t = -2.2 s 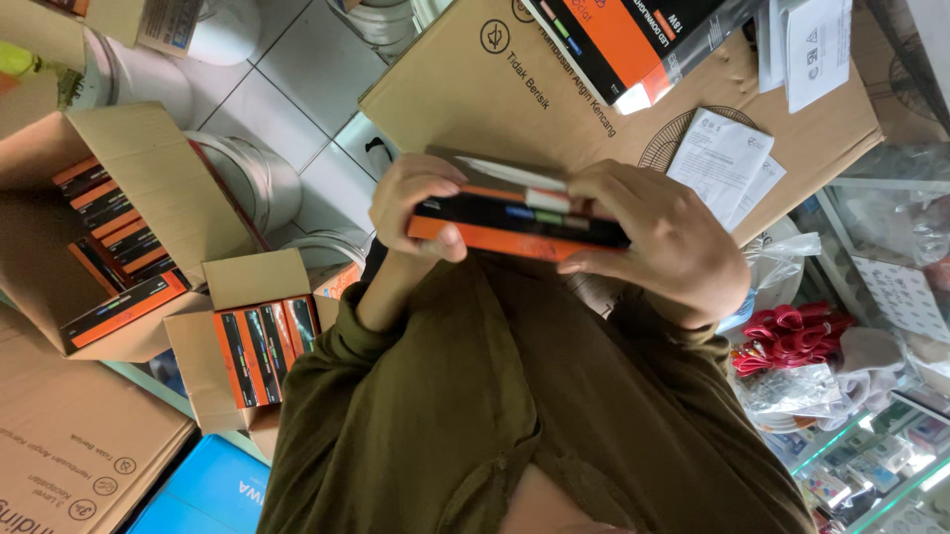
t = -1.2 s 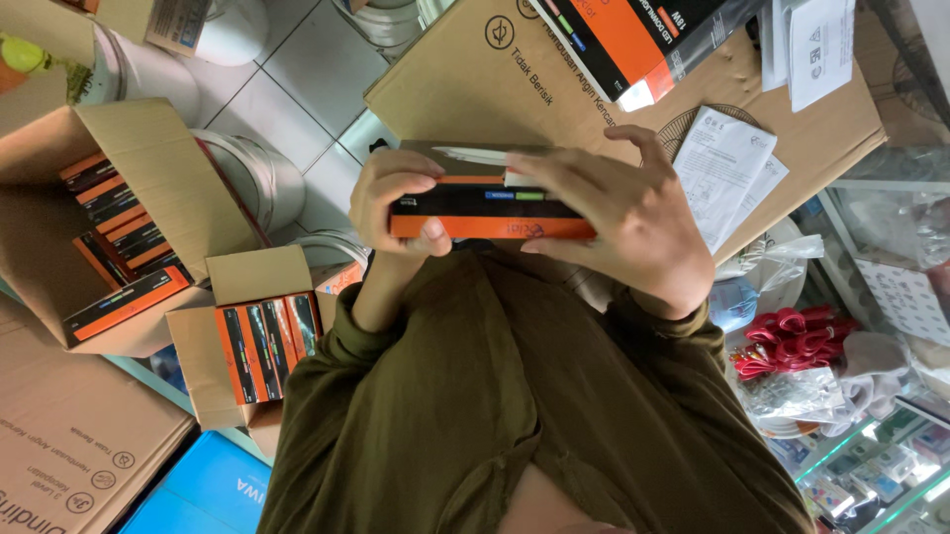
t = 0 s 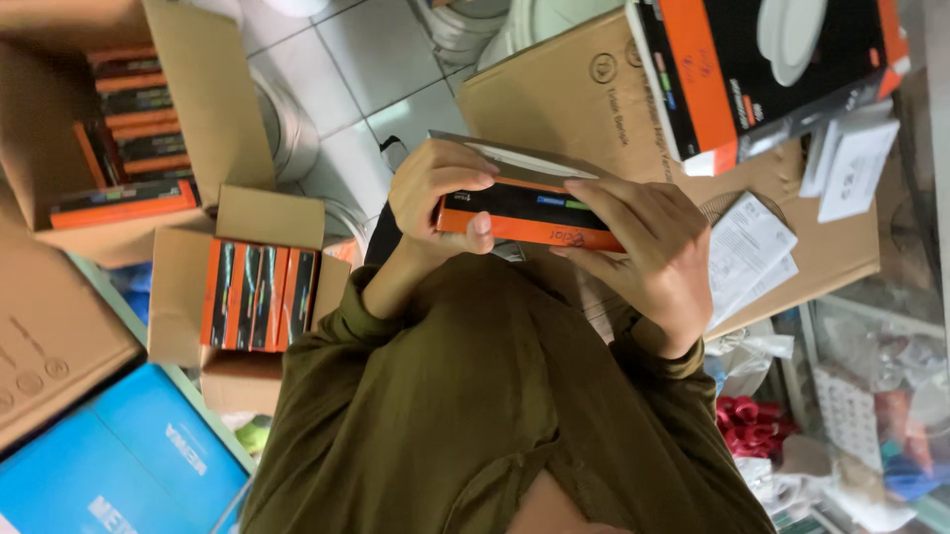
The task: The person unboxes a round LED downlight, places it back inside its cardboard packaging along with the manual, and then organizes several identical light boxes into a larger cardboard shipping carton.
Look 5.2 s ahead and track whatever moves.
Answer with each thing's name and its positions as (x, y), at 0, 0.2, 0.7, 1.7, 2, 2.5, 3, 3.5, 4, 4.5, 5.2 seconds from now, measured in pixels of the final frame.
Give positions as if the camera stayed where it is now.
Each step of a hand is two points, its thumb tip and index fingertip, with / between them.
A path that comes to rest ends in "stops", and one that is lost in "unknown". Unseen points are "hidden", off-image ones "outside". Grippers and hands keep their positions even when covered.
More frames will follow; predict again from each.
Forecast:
black and orange downlight box: (530, 208) (516, 199) (393, 128) (98, 172) (112, 181) (129, 177) (103, 180) stops
left hand: (498, 205)/(480, 176) (471, 193)/(453, 164) (318, 119)/(295, 101) (85, 188)/(74, 208) (152, 187)/(90, 213) (178, 186)/(113, 211) (142, 121)/(66, 119) outside outside outside outside
right hand: (558, 248)/(577, 184) (539, 236)/(552, 170) (413, 140)/(365, 67) (91, 188)/(55, 143) (95, 198)/(58, 159) (50, 199)/(24, 149) (104, 42)/(90, 36) outside outside outside outside

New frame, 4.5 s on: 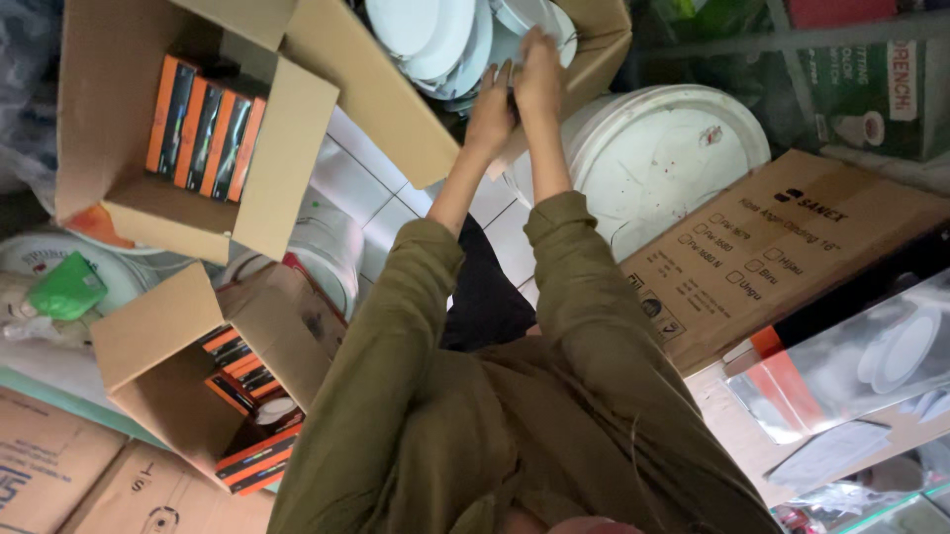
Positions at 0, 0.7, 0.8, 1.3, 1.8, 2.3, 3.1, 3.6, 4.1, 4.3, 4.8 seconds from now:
round white LED downlight: (537, 42) (534, 43) (536, 45) (544, 77) outside outside outside outside outside stops
black and orange downlight box: (853, 360) (853, 360) (853, 360) (853, 360) (853, 360) (853, 360) (853, 360) (875, 425) (580, 478) (548, 467) (594, 532)
left hand: (513, 95)/(512, 39) (503, 97)/(511, 75) (519, 92)/(519, 78) (478, 97)/(484, 77) outside outside (634, 467)/(619, 425) (637, 500)/(643, 471) (451, 501)/(463, 423) (426, 484)/(404, 427) outside
right hand: (521, 55)/(524, 34) (523, 77)/(518, 58) (532, 85)/(525, 60) (579, 77)/(589, 40) (521, 448)/(495, 357) outside/(788, 525) (811, 424)/(825, 407) (892, 418)/outside (717, 529)/outside outside (682, 512)/(680, 482)

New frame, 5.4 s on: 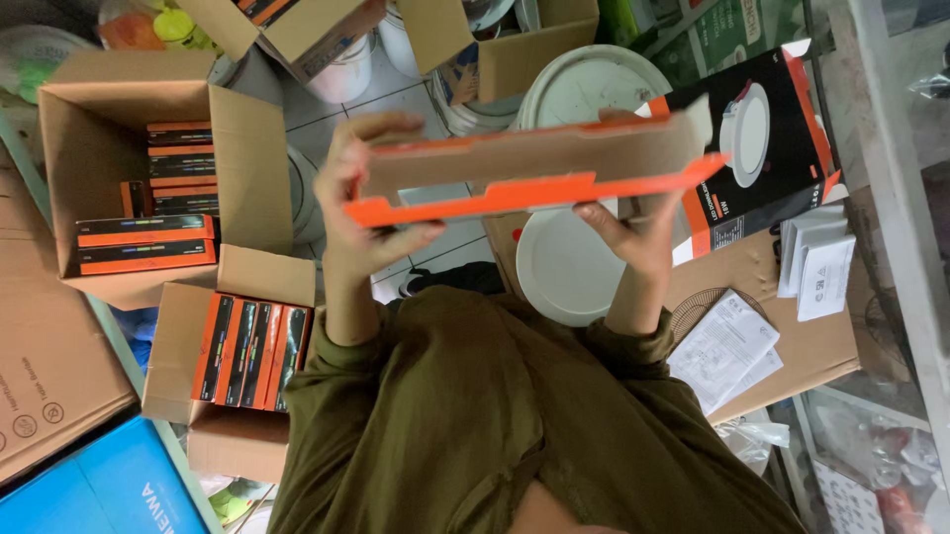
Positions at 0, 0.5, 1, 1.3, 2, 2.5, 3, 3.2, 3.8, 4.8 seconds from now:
black and orange downlight box: (522, 171) (540, 242) (532, 238) (534, 248) (536, 245) (537, 224) (526, 230) (520, 235) (505, 238) (503, 229)
left hand: (444, 230)/(361, 139) (462, 286)/(404, 203) (468, 284)/(386, 198) (480, 296)/(436, 249) (464, 326)/(428, 262) (430, 258)/(427, 218) (412, 273)/(406, 230) (427, 291)/(418, 240) (415, 274)/(406, 244) (384, 232)/(407, 187)
right hand: (573, 210)/(635, 149) (593, 283)/(679, 210) (618, 292)/(657, 211) (626, 285)/(640, 211) (641, 287)/(663, 197) (644, 226)/(648, 182) (647, 248)/(642, 196) (656, 275)/(647, 201) (640, 253)/(656, 195) (643, 220)/(609, 177)

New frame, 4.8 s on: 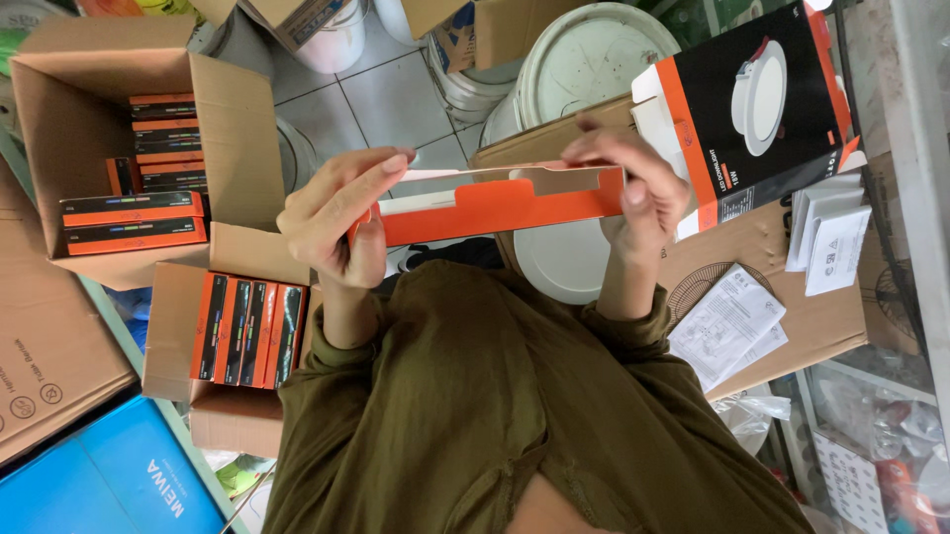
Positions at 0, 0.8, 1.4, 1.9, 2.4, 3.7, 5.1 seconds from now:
black and orange downlight box: (497, 200) (487, 202) (489, 201) (500, 196) (497, 206) (523, 171) (544, 132)
left hand: (372, 205)/(394, 156) (377, 214)/(408, 163) (364, 211)/(327, 101) (403, 205)/(335, 115) (390, 203)/(329, 127) (440, 168)/(401, 139) (448, 180)/(384, 51)
right hand: (649, 190)/(612, 144) (595, 178)/(611, 119) (613, 172)/(617, 114) (633, 146)/(631, 102) (599, 189)/(617, 122) (621, 229)/(692, 105) (633, 147)/(663, 88)

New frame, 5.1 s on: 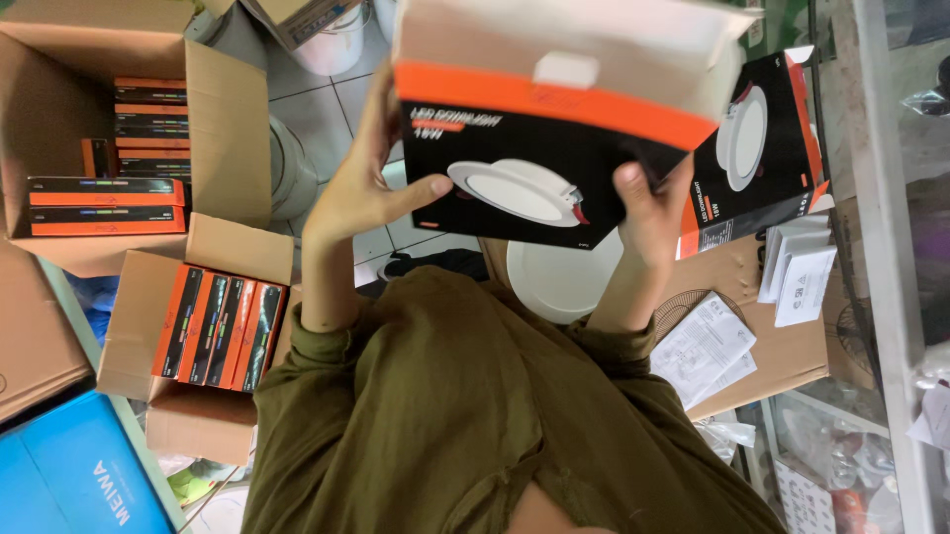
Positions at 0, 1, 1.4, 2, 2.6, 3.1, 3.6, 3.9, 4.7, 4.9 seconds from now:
round white LED downlight: (561, 273) (561, 273) (561, 273) (561, 273) (561, 273) (561, 273) (561, 273) (561, 273) (602, 228) (737, 193)
black and orange downlight box: (542, 148) (554, 187) (541, 157) (509, 170) (520, 202) (495, 212) (503, 214) (467, 205) (437, 167) (453, 165)
left hand: (447, 187)/(392, 56) (354, 217)/(306, 151) (409, 256)/(389, 113) (445, 205)/(405, 147) (454, 185)/(418, 166) (407, 188)/(395, 179) (464, 211)/(429, 186) (434, 252)/(350, 162) (419, 207)/(328, 144) (448, 215)/(356, 143)
right hand: (626, 169)/(656, 116) (714, 250)/(696, 137) (688, 182)/(701, 133) (622, 155)/(616, 167) (634, 162)/(612, 162) (554, 294)/(577, 184) (563, 258)/(558, 191) (595, 202)/(610, 143) (663, 227)/(668, 208) (847, 227)/(889, 209)

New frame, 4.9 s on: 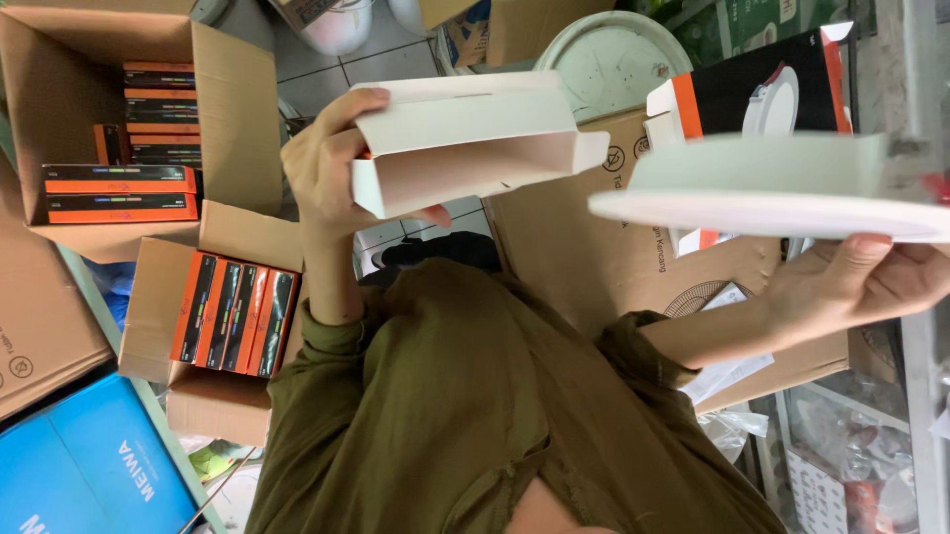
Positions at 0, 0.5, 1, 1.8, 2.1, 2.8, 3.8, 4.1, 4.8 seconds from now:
round white LED downlight: (772, 193) (574, 212) (491, 206) (630, 181) (612, 193) (607, 162) (606, 157) (594, 173) (557, 190)
black and orange downlight box: (468, 156) (468, 128) (502, 173) (542, 178) (574, 199) (563, 175) (571, 176) (577, 191) (579, 199)
left hand: (462, 207)/(368, 133) (447, 159)/(391, 122) (486, 237)/(405, 146) (496, 247)/(447, 140) (528, 269)/(482, 162) (507, 240)/(465, 137) (518, 247)/(471, 150) (536, 256)/(489, 161) (545, 263)/(499, 169)
right hand: (881, 224)/(928, 205) (645, 234)/(675, 219) (541, 215)/(542, 198) (614, 225)/(626, 195) (603, 258)/(602, 229) (626, 219)/(625, 217) (641, 225)/(636, 223) (615, 251)/(611, 228) (566, 251)/(565, 233)

